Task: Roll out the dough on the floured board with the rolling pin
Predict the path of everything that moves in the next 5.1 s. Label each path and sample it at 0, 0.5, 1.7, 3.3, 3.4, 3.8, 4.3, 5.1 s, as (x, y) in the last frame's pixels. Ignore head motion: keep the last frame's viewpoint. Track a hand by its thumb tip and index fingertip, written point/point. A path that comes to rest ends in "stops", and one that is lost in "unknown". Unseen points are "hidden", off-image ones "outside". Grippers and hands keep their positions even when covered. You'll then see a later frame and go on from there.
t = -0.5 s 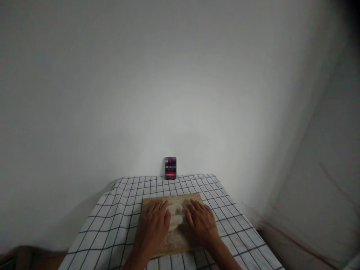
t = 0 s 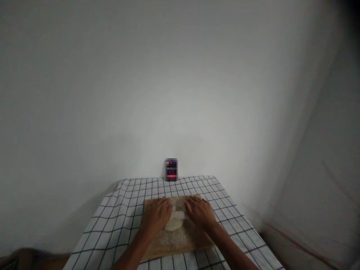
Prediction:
wooden rolling pin: (177, 214) (176, 206) (174, 216) (179, 210) (179, 212) (179, 217) (178, 206) (178, 215)
right hand: (186, 202)/(186, 204) (183, 189)/(185, 195) (187, 206)/(188, 210) (188, 198)/(188, 201) (189, 203)/(188, 204) (189, 209)/(188, 208) (188, 193)/(188, 198) (190, 204)/(190, 209)

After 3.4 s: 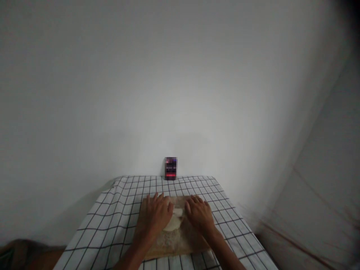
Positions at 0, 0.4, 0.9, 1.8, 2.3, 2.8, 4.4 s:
left hand: (169, 204)/(171, 200) (171, 211)/(172, 205) (169, 193)/(169, 192) (168, 205)/(170, 205) (169, 202)/(170, 205) (169, 196)/(168, 194) (170, 202)/(169, 196)
right hand: (187, 203)/(186, 204) (187, 209)/(186, 208) (186, 193)/(186, 198) (189, 204)/(188, 210) (187, 202)/(186, 205) stops

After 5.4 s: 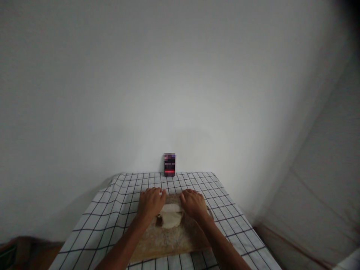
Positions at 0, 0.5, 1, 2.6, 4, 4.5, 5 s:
wooden rolling pin: (172, 208) (169, 211) (171, 216) (173, 221) (175, 225) (173, 205) (173, 202)
right hand: (183, 194)/(183, 200) (183, 198)/(183, 203) (184, 199)/(184, 203) (187, 214)/(183, 210) (187, 224)/(183, 213) (182, 189)/(184, 197) (183, 188)/(181, 190)

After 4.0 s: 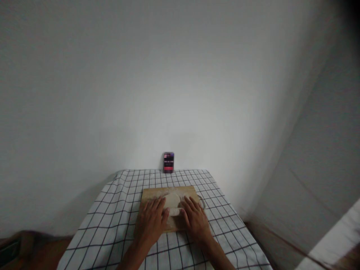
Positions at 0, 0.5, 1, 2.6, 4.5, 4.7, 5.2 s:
wooden rolling pin: (173, 211) (171, 196) (171, 195) (173, 196) (172, 194) (173, 195) (173, 208)
right hand: (183, 210)/(180, 202) (180, 183)/(181, 190) (180, 183)/(178, 185) (183, 184)/(181, 189) (181, 184)/(181, 186) (182, 185)/(181, 186) (182, 207)/(182, 200)

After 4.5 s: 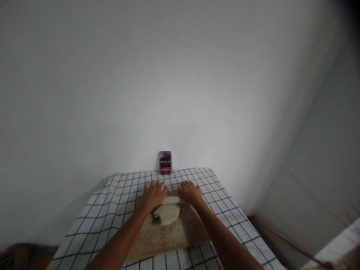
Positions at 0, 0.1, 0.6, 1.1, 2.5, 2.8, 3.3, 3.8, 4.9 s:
wooden rolling pin: (171, 200) (172, 201) (172, 220) (172, 237) (193, 205) (194, 205) (199, 204) (200, 204) (169, 211)
piece of pale dough: (168, 213) (168, 214) (172, 212) (168, 218) (169, 204) (171, 211) (175, 211) (172, 207) (168, 211)
right hand: (181, 188)/(181, 189) (181, 189)/(181, 189) (183, 218)/(182, 208) (186, 241)/(185, 231) (207, 225)/(206, 218) (207, 225)/(206, 219) (209, 224)/(207, 218) (210, 224)/(208, 218) (180, 205)/(186, 210)

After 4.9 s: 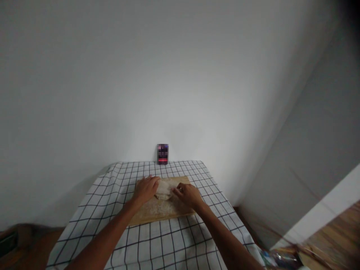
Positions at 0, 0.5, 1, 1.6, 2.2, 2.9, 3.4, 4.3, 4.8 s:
wooden rolling pin: (164, 191) (166, 191) (166, 195) (166, 193) (166, 193) (166, 197) stops
right hand: (173, 187)/(178, 191) (178, 181)/(177, 182) (179, 188)/(176, 190) (179, 183)/(174, 181) (177, 184)/(175, 186) (179, 189)/(177, 188) (179, 187)/(176, 185) (180, 190)/(177, 189) (180, 189)/(176, 187)

